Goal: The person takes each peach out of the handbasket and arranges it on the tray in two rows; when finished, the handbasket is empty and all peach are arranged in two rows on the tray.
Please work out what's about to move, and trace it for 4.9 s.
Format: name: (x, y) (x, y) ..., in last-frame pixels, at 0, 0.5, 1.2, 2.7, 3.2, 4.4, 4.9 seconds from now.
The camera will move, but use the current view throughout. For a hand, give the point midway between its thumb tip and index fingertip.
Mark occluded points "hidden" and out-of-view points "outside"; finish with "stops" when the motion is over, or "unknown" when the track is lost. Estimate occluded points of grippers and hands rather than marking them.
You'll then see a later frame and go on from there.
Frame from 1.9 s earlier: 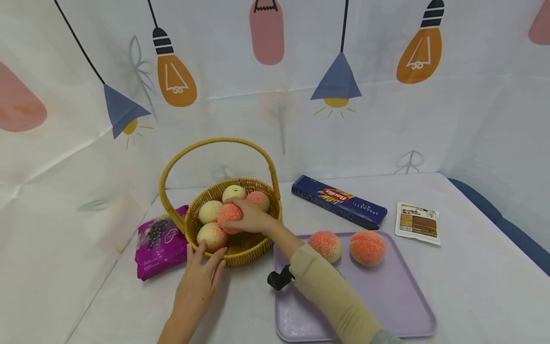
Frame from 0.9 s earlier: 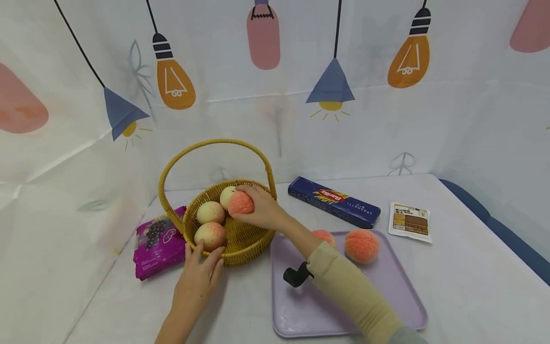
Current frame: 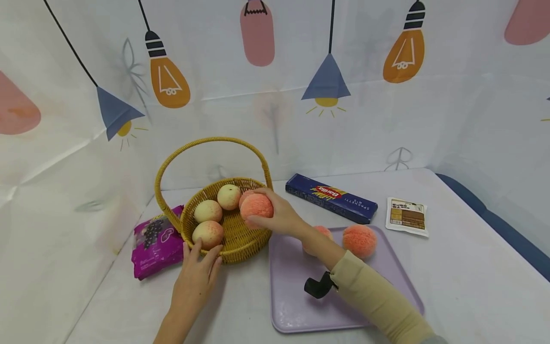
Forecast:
pink and cream peach: (256, 210) (265, 213) (277, 216) (287, 236) stops
right hand: (249, 206) (259, 212) (271, 214) (280, 239) (280, 240) (277, 239) (277, 236)

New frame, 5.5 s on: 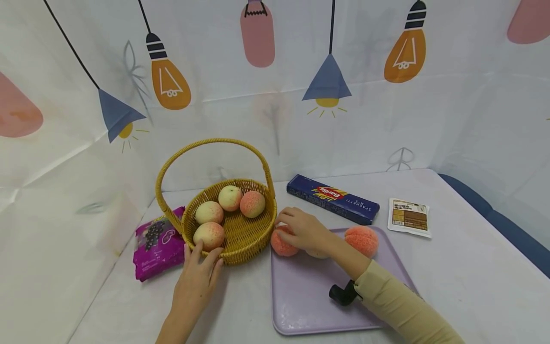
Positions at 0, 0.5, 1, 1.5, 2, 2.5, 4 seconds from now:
right hand: (276, 232) (276, 231) (267, 231) (250, 234) (241, 233) (232, 238) (206, 231)

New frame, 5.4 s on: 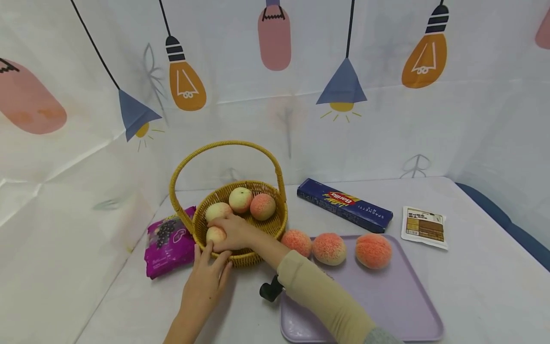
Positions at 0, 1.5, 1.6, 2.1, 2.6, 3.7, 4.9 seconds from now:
cream peach with pink blush: (219, 237) (220, 230) (221, 229) (220, 227) (225, 223) (245, 224) (296, 216)
right hand: (207, 240) (210, 232) (209, 231) (210, 228) (216, 224) (235, 225) (288, 219)

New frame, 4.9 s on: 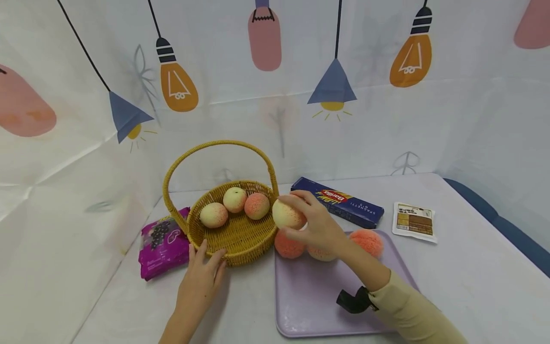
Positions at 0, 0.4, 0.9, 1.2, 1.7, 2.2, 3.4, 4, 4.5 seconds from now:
cream peach with pink blush: (289, 213) (307, 215) (336, 218) (356, 227) (382, 249) (393, 268) (387, 283) stops
right hand: (281, 217) (299, 218) (331, 221) (349, 232) (374, 250) (384, 271) (382, 283) (383, 279) (383, 272)

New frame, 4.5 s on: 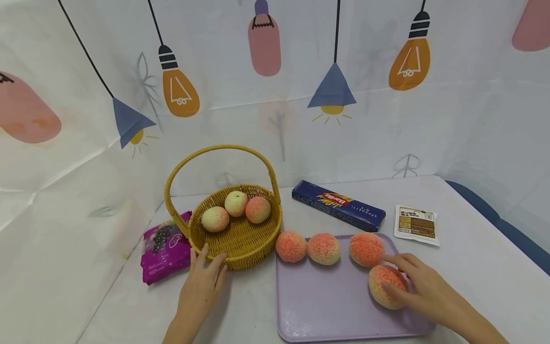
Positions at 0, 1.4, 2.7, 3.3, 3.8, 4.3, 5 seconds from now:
right hand: (385, 274) (326, 262) (288, 272) (264, 258) (247, 236) (248, 227) (245, 214)

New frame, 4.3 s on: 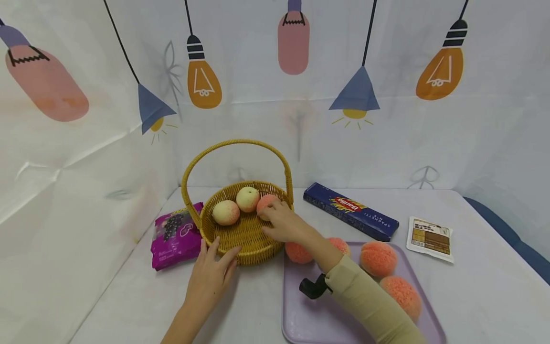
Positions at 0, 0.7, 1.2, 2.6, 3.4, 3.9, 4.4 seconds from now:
pink and cream peach: (268, 206) (268, 207) (268, 209) (264, 221) (262, 223) (255, 225) (250, 224)
right hand: (260, 224) (257, 211) (257, 206) (252, 215) (250, 219) (245, 221) (239, 221)

